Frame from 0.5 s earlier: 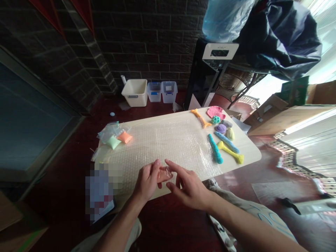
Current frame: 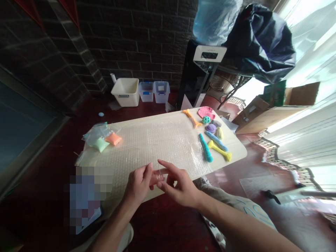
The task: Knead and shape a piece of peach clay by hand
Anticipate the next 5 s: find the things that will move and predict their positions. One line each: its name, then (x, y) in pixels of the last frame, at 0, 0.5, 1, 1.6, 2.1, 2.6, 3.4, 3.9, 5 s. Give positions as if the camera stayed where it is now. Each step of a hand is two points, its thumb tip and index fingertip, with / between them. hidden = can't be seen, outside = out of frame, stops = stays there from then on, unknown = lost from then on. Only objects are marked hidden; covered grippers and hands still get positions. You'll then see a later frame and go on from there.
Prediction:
peach clay in a small clear bag: (156, 178) (159, 173) (158, 172) (157, 174) (157, 175) (163, 179) (164, 182) (161, 179) (160, 177)
left hand: (154, 164)/(156, 177) (165, 173)/(165, 170) (161, 166)/(162, 168) (157, 163)/(157, 170) (158, 164)/(157, 172) (167, 180)/(164, 184) (161, 180)/(163, 176) (161, 182)/(159, 186) (162, 167)/(168, 177)
right hand: (159, 186)/(158, 161) (165, 169)/(165, 161) (165, 167)/(165, 160) (163, 183)/(162, 167) (160, 187)/(155, 167) (162, 175)/(161, 166) (162, 186)/(159, 174) (164, 177)/(163, 163) (169, 177)/(167, 157)

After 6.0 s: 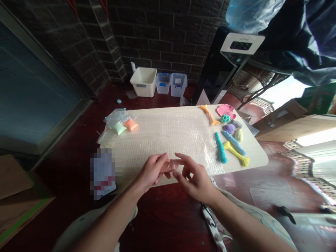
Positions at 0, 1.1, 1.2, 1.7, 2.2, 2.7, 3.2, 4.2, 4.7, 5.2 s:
peach clay in a small clear bag: (169, 167) (171, 164) (171, 162) (171, 164) (170, 166) (171, 174) (170, 173) hidden hidden (168, 170)
left hand: (170, 153)/(172, 164) (169, 156)/(169, 160) (174, 162)/(172, 157) (177, 168)/(174, 160) (178, 168)/(174, 162) (179, 175)/(171, 174) (170, 174)/(169, 176) (176, 180)/(174, 179) (172, 178)/(172, 179) (172, 173)/(169, 174)
right hand: (175, 174)/(174, 156) (176, 178)/(175, 150) (183, 168)/(178, 148) (187, 169)/(184, 161) (186, 171)/(181, 163) (177, 184)/(169, 170) (174, 191)/(167, 173) (170, 205)/(168, 192) (172, 192)/(171, 185) (176, 185)/(169, 169)

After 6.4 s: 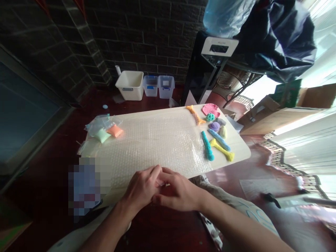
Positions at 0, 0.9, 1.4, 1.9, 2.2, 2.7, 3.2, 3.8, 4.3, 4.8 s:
peach clay in a small clear bag: hidden (154, 172) (160, 168) (161, 173) (159, 170) (163, 181) (165, 185) (167, 187) (169, 184) (165, 175)
left hand: (157, 177)/(159, 182) (159, 171)/(149, 177) (163, 171)/(160, 170) (162, 171)/(159, 175) (160, 173)/(160, 170) (166, 180)/(163, 182) (167, 181)/(163, 185) (171, 189)/(167, 180) (171, 184)/(172, 165) (163, 176)/(164, 175)
right hand: (156, 202)/(155, 189) (166, 175)/(160, 170) (171, 167)/(167, 163) (166, 181)/(159, 173) (168, 176)/(162, 170) (167, 181)/(160, 182) (170, 181)/(168, 182) (171, 185)/(172, 186) (172, 178)/(177, 185) (173, 173)/(169, 179)

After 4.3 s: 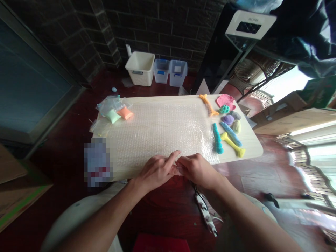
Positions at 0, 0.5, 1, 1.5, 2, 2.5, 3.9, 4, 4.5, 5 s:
peach clay in a small clear bag: (175, 169) (173, 161) (172, 165) (174, 167) (175, 169) (175, 152) (170, 152) stops
left hand: (177, 170)/(180, 153) (171, 162)/(172, 161) (171, 162)/(171, 163) (172, 163)/(172, 166) (173, 166)/(172, 166) (171, 153)/(170, 143) (170, 153)/(173, 149) (168, 152)/(172, 150) (164, 151)/(166, 150) (175, 159)/(175, 153)
right hand: (179, 165)/(184, 172) (182, 160)/(177, 164) (179, 165)/(178, 172) (179, 164)/(182, 169) (182, 168)/(177, 171) (187, 154)/(180, 152) (176, 154)/(177, 154) (175, 153)/(177, 155) (174, 151)/(176, 156) (176, 150)/(179, 157)

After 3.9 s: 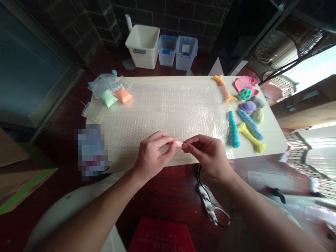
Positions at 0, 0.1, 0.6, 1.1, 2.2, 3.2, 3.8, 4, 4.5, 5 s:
peach clay in a small clear bag: (176, 144) (176, 144) (175, 143) (176, 145) (178, 153) (175, 152) (173, 148) (172, 148) (174, 150) (177, 148)
left hand: (176, 144)/(180, 140) (174, 144)/(178, 141) (169, 142)/(171, 141) (182, 152)/(182, 145) (180, 158)/(180, 159) (185, 159)/(174, 162) (180, 154)/(168, 158) (180, 155)/(170, 159) (182, 156)/(172, 160) (181, 152)/(178, 157)
right hand: (183, 146)/(184, 146) (182, 146)/(184, 148) (181, 143)/(183, 149) (185, 142)/(187, 151) (190, 160)/(188, 160) (186, 158)/(189, 160) (183, 153)/(179, 155) (182, 153)/(177, 156) (184, 154)/(185, 157) (187, 150)/(189, 153)

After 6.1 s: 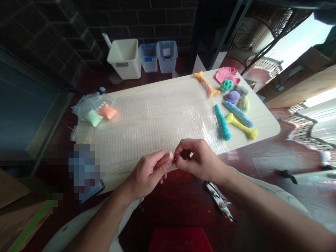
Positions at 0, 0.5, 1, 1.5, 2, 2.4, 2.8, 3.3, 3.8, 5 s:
peach clay in a small clear bag: (167, 158) (166, 161) (165, 160) (164, 162) (165, 165) (166, 166) (164, 167) (164, 167) (166, 165) (161, 158)
left hand: (172, 161)/(168, 169) (173, 162)/(161, 172) (173, 161)/(162, 172) (174, 165)/(164, 173) (177, 171)/(166, 176) (180, 174)/(165, 176) (177, 173)/(163, 177) (177, 175)/(165, 175) (180, 175)/(171, 175) (173, 164)/(171, 158)
right hand: (176, 160)/(176, 162) (173, 159)/(173, 163) (172, 160)/(173, 162) (173, 155)/(172, 156) (172, 162)/(171, 165) (174, 165)/(174, 166) (176, 154)/(178, 156) (170, 165)/(168, 169) (173, 163)/(175, 166) (179, 147)/(179, 153)

